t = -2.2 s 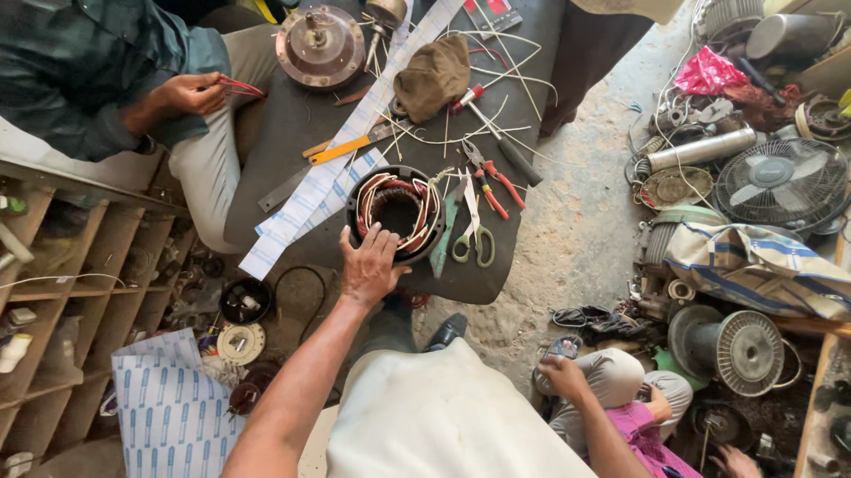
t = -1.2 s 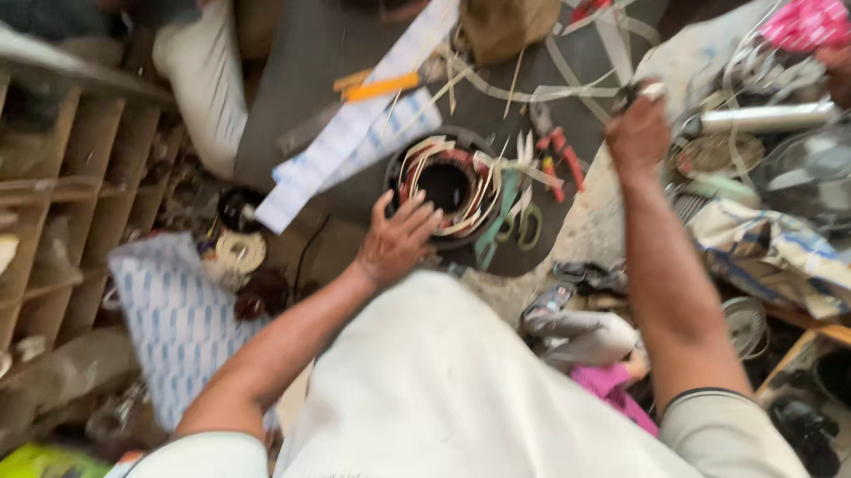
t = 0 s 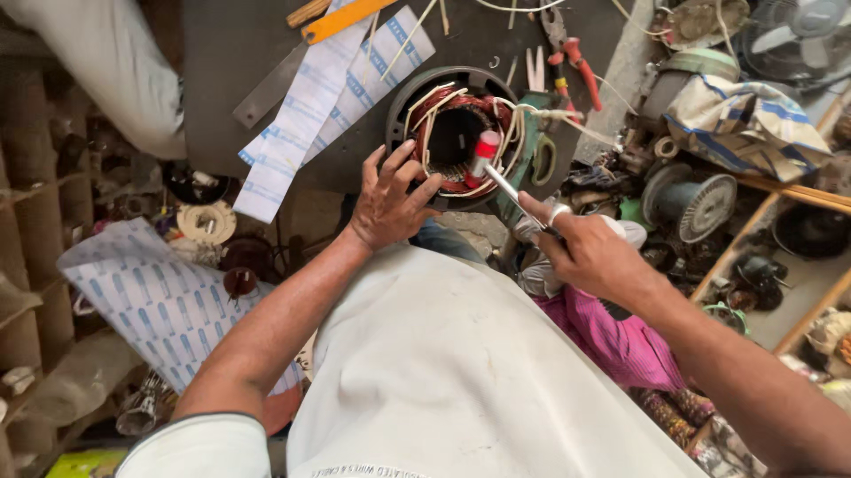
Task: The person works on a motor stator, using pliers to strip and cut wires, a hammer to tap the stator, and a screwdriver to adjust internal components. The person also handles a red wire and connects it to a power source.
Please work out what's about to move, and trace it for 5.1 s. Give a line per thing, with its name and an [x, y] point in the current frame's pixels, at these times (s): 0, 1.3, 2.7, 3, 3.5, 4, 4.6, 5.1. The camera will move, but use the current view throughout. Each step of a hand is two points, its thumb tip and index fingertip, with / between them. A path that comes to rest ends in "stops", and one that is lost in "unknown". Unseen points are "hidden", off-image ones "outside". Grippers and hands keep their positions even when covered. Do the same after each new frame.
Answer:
red-tipped mallet hammer: [539, 219] [501, 230] [540, 222] [531, 233] [521, 248] [522, 227] [515, 217] [572, 241]
left hand: [438, 216]/[439, 179] [434, 219]/[420, 150] [452, 192]/[441, 193] [456, 189]/[446, 189] [453, 191]/[444, 195] [456, 189]/[443, 191] [449, 188]/[410, 138] [437, 215]/[432, 157]
right hand: [536, 242]/[520, 192] [489, 241]/[492, 196] [532, 244]/[529, 189] [526, 251]/[522, 199] [513, 275]/[514, 225] [523, 243]/[517, 192] [505, 241]/[497, 193] [557, 253]/[579, 213]

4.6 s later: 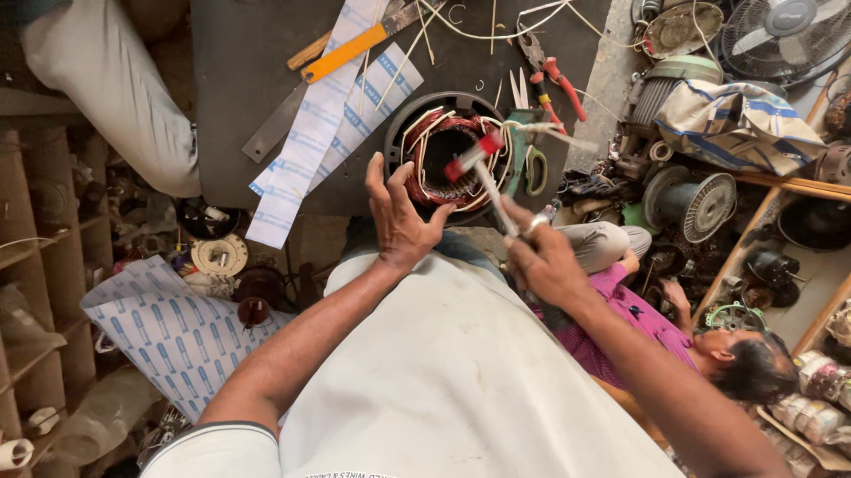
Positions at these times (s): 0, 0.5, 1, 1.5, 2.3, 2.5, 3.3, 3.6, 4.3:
red-tipped mallet hammer: [512, 228] [568, 247] [531, 78] stops
left hand: [448, 207]/[409, 163] [439, 232]/[430, 179] [434, 215]/[440, 184] [453, 204]/[437, 170] [448, 192]/[446, 189] [457, 191]/[448, 196] [438, 213]/[450, 195] [432, 197]/[441, 196] [460, 222]/[460, 195]
right hand: [505, 252]/[494, 208] [556, 260]/[573, 221] [555, 133]/[569, 96] outside [681, 245]/[751, 198] [511, 223]/[509, 202] [492, 222]/[488, 206] [457, 194]/[452, 189] [512, 273]/[515, 254]

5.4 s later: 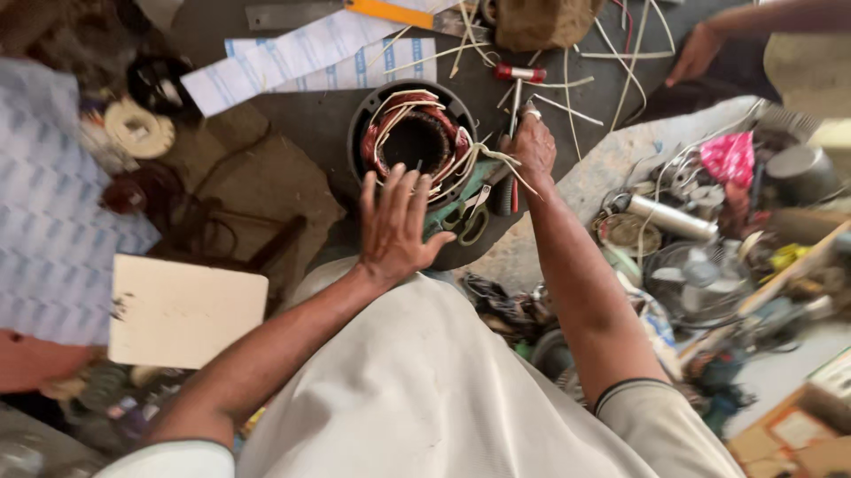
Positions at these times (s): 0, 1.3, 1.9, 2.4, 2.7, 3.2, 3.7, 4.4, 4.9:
red-tipped mallet hammer: [512, 135] [492, 82] [496, 113] [485, 105] [481, 137] [476, 105] [488, 118] [491, 114] [559, 82]
left hand: [448, 236]/[421, 177] [461, 210]/[433, 176] [451, 208]/[436, 182] [446, 202]/[431, 185] [453, 206]/[427, 192] [456, 206]/[402, 180] [455, 208]/[425, 178] [450, 203]/[419, 173] [442, 180]/[419, 163]
right hand: [500, 128]/[519, 100] [492, 92]/[458, 81] [501, 118]/[460, 121] [482, 115]/[447, 102] [479, 139]/[441, 141] [473, 115]/[433, 107] [491, 119]/[446, 121] [487, 121]/[451, 121] [549, 82]/[542, 49]

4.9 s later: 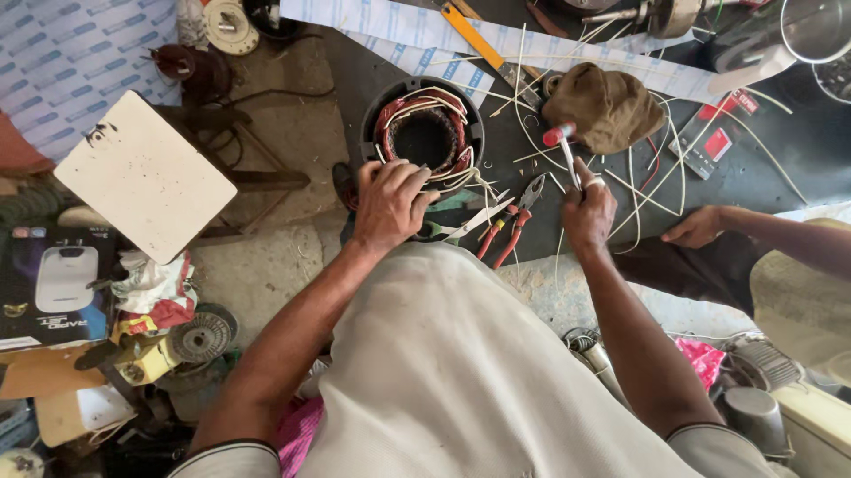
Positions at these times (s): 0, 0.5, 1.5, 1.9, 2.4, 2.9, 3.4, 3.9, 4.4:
red-tipped mallet hammer: [577, 186] [568, 199] [570, 221] [570, 221] [570, 221] [570, 221] [572, 215] [612, 185] [581, 84]
motor stator with copper windings: [423, 138] [423, 138] [399, 161] [416, 171] [441, 139] [439, 141] [434, 119] stops
left hand: [435, 197]/[426, 171] [434, 187]/[427, 161] [389, 156]/[406, 112] [399, 147]/[429, 113] [450, 124]/[491, 139] [425, 86]/[459, 35] [303, 102]/[301, 95] [476, 188]/[456, 149] [479, 140]/[470, 132]
right hand: [571, 183]/[578, 153] [535, 192]/[544, 175] [465, 244]/[442, 255] [453, 264]/[440, 262] [383, 178]/[367, 171] [415, 206]/[460, 208] [562, 218]/[577, 202] [612, 190]/[612, 171] [586, 92]/[569, 69]

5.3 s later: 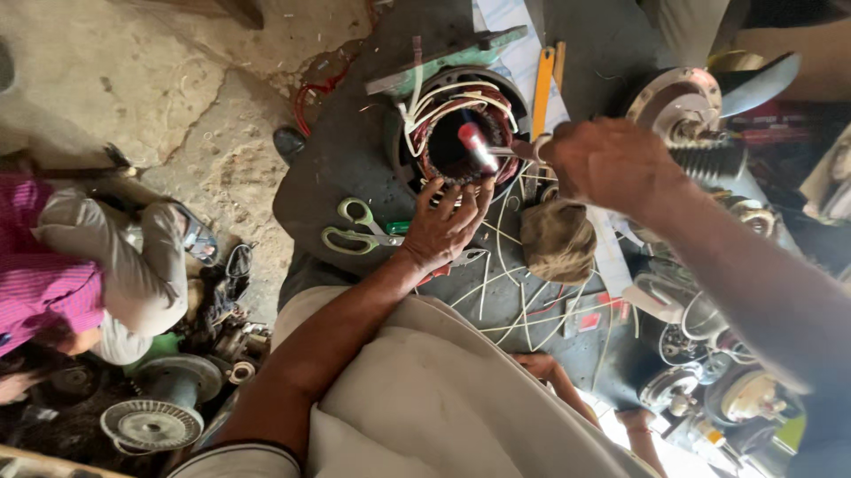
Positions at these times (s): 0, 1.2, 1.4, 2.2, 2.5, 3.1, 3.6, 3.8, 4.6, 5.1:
red-tipped mallet hammer: [578, 157] [548, 163] [533, 175] [551, 175] [559, 178] [564, 165] [557, 197] [546, 215] [449, 355] [441, 330]
left hand: [472, 210]/[488, 183] [463, 213]/[487, 191] [459, 210]/[486, 195] [453, 219]/[440, 188] [453, 219]/[457, 193] [444, 216]/[462, 188] [437, 209]/[458, 182] [446, 208]/[463, 184] [487, 173]/[484, 169] [465, 162]/[461, 156]
right hand: [557, 186]/[516, 152] [544, 172]/[525, 143] [519, 178]/[503, 151] [537, 194]/[500, 170] [556, 188]/[514, 152] [560, 183]/[513, 151] [547, 207]/[518, 168] [530, 215]/[507, 183] [448, 350]/[467, 336] [436, 324]/[454, 311]

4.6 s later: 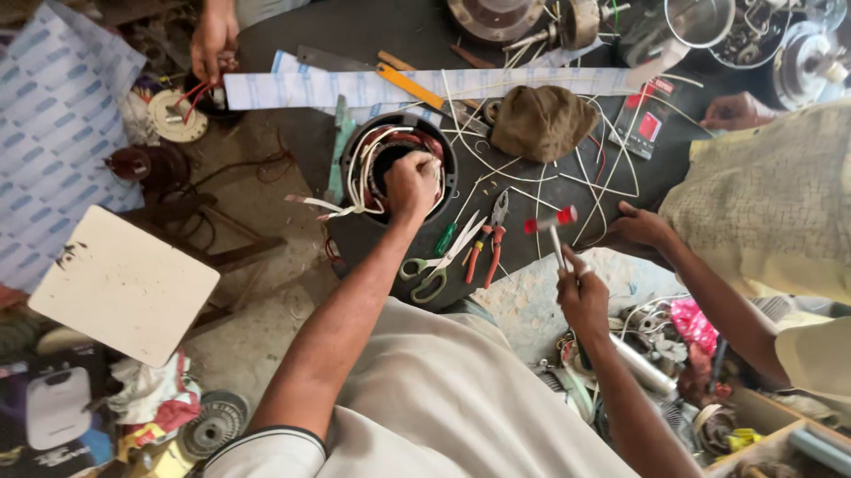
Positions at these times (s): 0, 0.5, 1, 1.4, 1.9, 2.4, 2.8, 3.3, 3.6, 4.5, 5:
red-tipped mallet hammer: [564, 271] [540, 265] [474, 233] [455, 235] [560, 305] [482, 210] [474, 211] [470, 220] [468, 208] [441, 232] [477, 226]
left hand: [436, 158]/[433, 157] [420, 169]/[414, 170] [413, 165]/[409, 168] [410, 164]/[411, 167] [404, 252]/[398, 218] [397, 236]/[408, 211] [391, 243]/[405, 218] [397, 244]/[403, 224] [398, 253]/[399, 231] [339, 250]/[332, 246] [355, 273]/[361, 247]
right hand: [562, 269]/[564, 246] [540, 263]/[540, 242] [473, 236]/[472, 207] [452, 235]/[454, 206] [557, 301]/[581, 277] [487, 214]/[466, 181] [477, 205]/[448, 184] [471, 219]/[448, 200] [463, 213]/[448, 193] [436, 237]/[426, 207] [472, 228]/[473, 197]

